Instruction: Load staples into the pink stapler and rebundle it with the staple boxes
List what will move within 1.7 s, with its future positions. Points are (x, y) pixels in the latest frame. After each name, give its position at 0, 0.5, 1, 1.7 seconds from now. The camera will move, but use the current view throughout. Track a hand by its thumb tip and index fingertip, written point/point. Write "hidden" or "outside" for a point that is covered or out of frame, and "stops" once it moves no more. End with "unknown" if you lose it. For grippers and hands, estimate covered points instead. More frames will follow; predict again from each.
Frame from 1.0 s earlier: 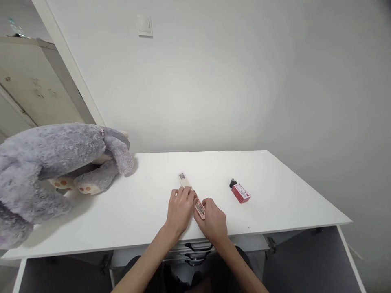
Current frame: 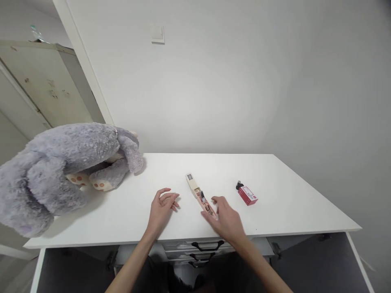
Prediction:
red and white staple box bundle with black tie: (247, 195) (240, 189) (231, 176) (139, 194)
left hand: (176, 193)/(171, 191) (178, 196)/(172, 193) (162, 196)/(159, 194) (132, 195)/(135, 194)
right hand: (209, 208)/(214, 200) (237, 189)/(236, 185) (227, 175)/(225, 174) (139, 191)/(139, 191)

